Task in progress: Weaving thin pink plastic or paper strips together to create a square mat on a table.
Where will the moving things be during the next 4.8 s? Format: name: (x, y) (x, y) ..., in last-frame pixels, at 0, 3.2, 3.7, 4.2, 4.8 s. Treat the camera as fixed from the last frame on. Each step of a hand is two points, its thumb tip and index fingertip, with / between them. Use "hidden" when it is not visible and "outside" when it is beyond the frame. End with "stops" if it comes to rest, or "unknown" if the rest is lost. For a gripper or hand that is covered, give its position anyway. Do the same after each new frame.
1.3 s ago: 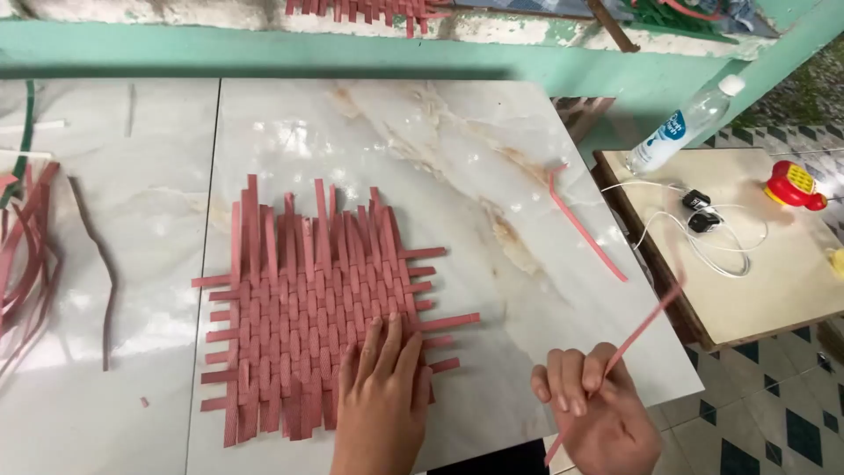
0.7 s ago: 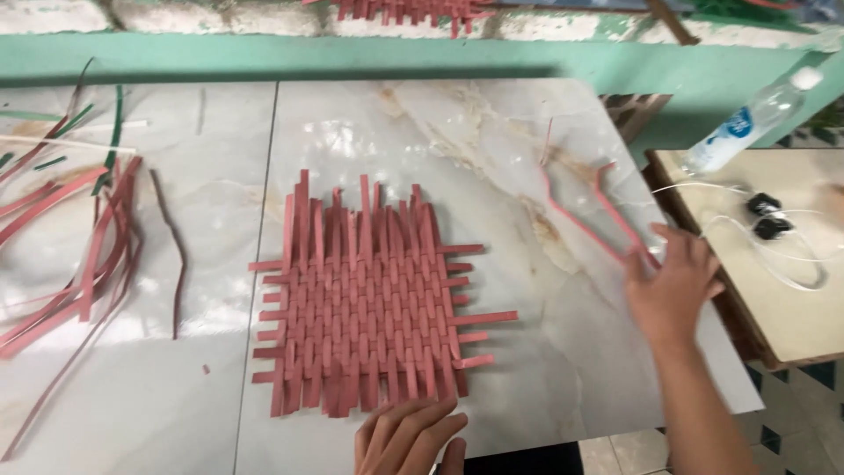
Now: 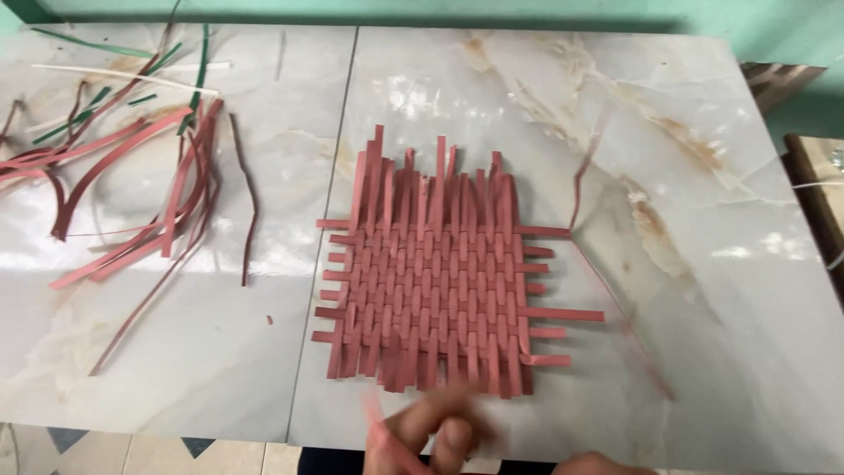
pink woven mat: (433, 288) (399, 292) (394, 301) (394, 294) (394, 288)
pink strip with long bent end: (600, 280) (719, 251) stops
pink weaving strip: (389, 442) hidden hidden (552, 411) (533, 382)
left hand: (461, 421)/(483, 374) (432, 339)/(448, 306) (526, 461)/outside (488, 382)/(489, 359) (495, 356)/(488, 362)

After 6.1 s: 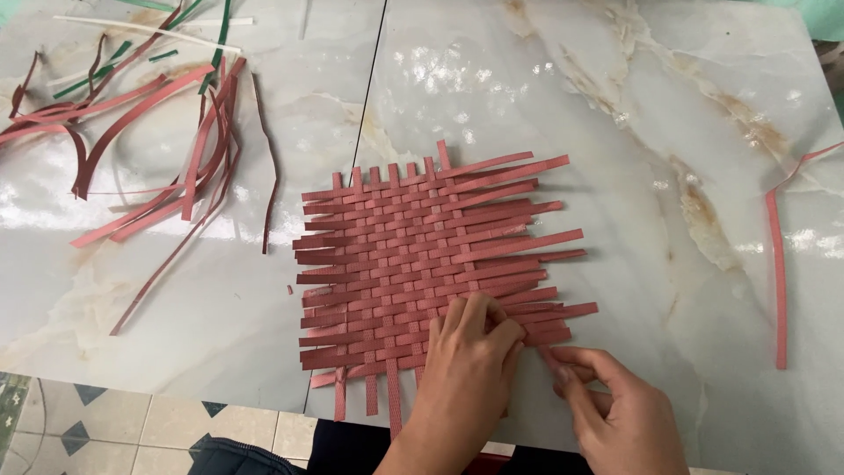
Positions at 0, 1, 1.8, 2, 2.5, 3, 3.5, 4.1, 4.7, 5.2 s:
pink weaving strip: (550, 362) (558, 354) (558, 354) (558, 356) (558, 352) (560, 351) (557, 349) (573, 341) (581, 338) (581, 339)
left hand: (517, 339)/(512, 349) (508, 345)/(518, 323) (517, 343)/(516, 326) (520, 347)/(522, 301) (518, 344)/(516, 301) (515, 340)/(518, 304) (513, 336)/(530, 294) (531, 338)/(532, 298) (489, 282)/(510, 263) (482, 304)/(508, 273)
right hand: (565, 371)/(550, 360) (568, 362)/(568, 369) (569, 382)/(570, 368) (566, 378)/(565, 368) (569, 370)/(567, 362) (573, 374)/(573, 363) (564, 366)/(576, 344) (592, 362)/(581, 338) (600, 361)/(593, 337) (603, 362)/(595, 340)

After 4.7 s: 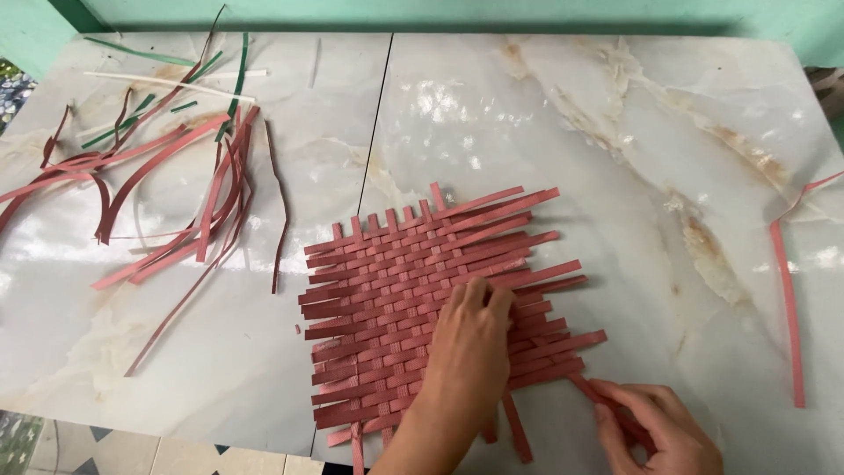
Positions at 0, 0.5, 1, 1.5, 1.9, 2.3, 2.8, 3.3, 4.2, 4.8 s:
left hand: (486, 324)/(507, 305) (480, 346)/(505, 315) (480, 346)/(503, 322) (476, 352)/(509, 318) (484, 349)/(510, 325) (489, 427)/(509, 321) (487, 353)/(510, 314) (483, 349)/(514, 324) (502, 334)/(512, 330) (514, 326)/(516, 318)
right hand: (601, 407)/(592, 381) (604, 408)/(595, 385) (602, 408)/(595, 386) (605, 407)/(598, 386) (607, 409)/(598, 387) (612, 405)/(603, 385) (615, 405)/(602, 388) (595, 410)/(589, 386) (578, 416)/(579, 402) (563, 394)/(565, 374)

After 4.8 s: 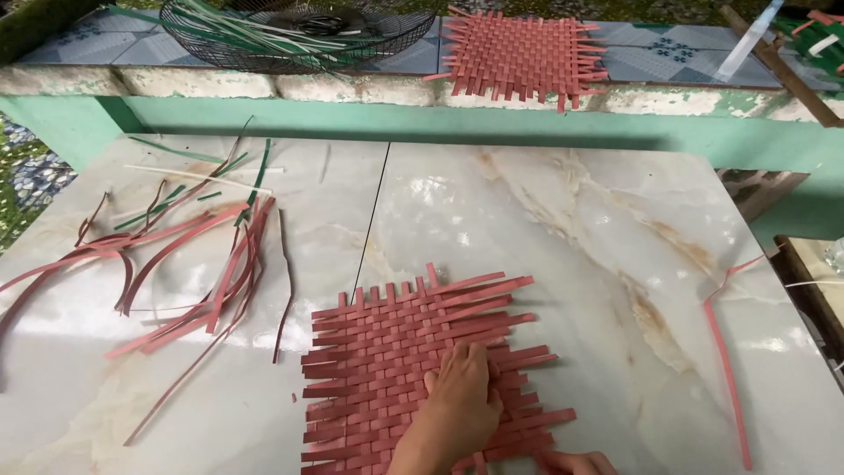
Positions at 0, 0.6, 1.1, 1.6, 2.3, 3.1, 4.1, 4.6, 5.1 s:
pink woven mat: (410, 377) (423, 383) (425, 377) (424, 377) (425, 378) (426, 379) stops
pink weaving strip: (543, 455) (562, 445) (565, 446) (560, 444) (558, 449) (556, 450) (558, 454) stops
left hand: (489, 392)/(492, 384) (495, 391)/(496, 381) (490, 373)/(499, 373) (486, 380)/(491, 370) (494, 382)/(495, 370) stops
right hand: (540, 463)/(542, 443) (565, 460)/(573, 446) (576, 459)/(567, 441) (571, 464)/(567, 439) outside/(568, 455) (562, 469)/(562, 453) outside/(566, 460) outside/(570, 469) outside

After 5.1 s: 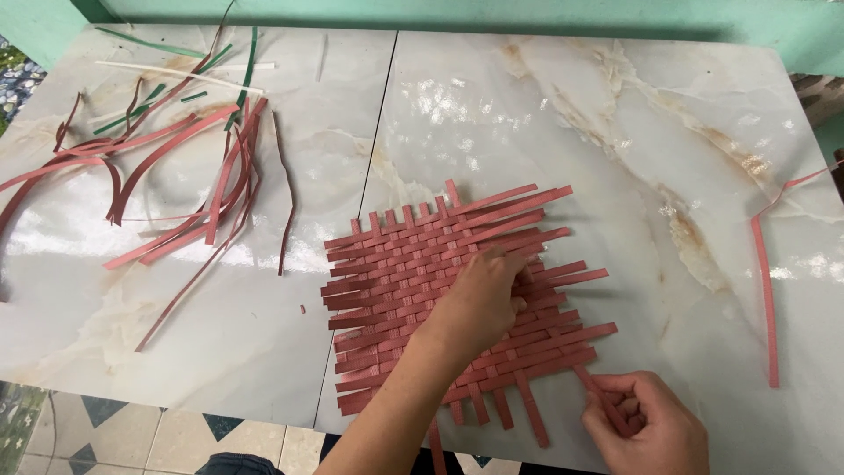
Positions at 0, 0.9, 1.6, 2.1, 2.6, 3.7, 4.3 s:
pink weaving strip: (580, 371) (573, 370) (573, 370) (573, 370) (569, 369) (570, 355) (571, 347)
right hand: (591, 403)/(595, 393) (581, 399)/(587, 387) (578, 392)/(582, 379) (581, 395)/(586, 386) (576, 390)/(582, 378) (592, 398)/(596, 387) (597, 395)/(600, 389)

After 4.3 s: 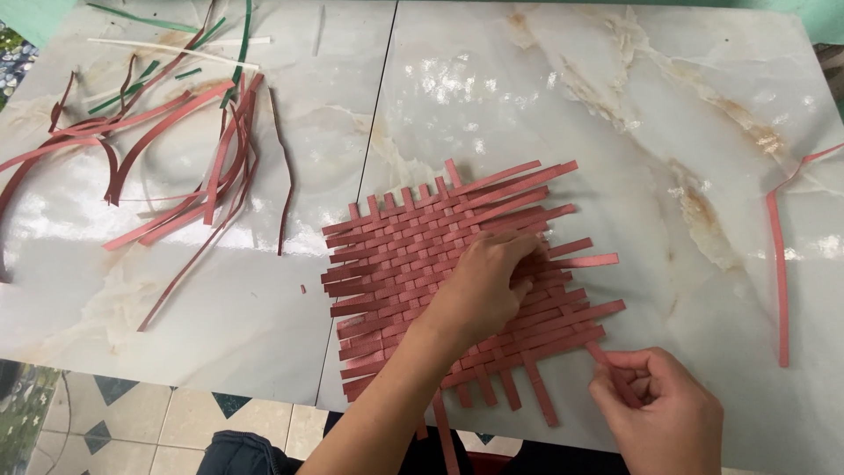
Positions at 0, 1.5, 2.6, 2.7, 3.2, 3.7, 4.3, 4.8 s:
pink woven mat: (444, 277) (444, 275) (465, 287) (466, 287) (466, 287) (468, 286) (483, 293) (498, 289)
pink weaving strip: (575, 325) (565, 328) (590, 306) (589, 306) (586, 309) (581, 305) (598, 298) (608, 269)
left hand: (519, 283)/(540, 266) (517, 283)/(538, 254) (507, 253)/(522, 243) (502, 257)/(520, 246) (519, 254)/(534, 238) (523, 258)/(542, 230) (508, 268)/(515, 256) (525, 244)/(571, 193)
right hand: (602, 373)/(604, 367) (581, 364)/(588, 359) (631, 354)/(630, 343) (634, 359)/(634, 343) (629, 359)/(626, 347) (618, 354)/(612, 343) (637, 342)/(646, 343) (657, 313)/(653, 303)

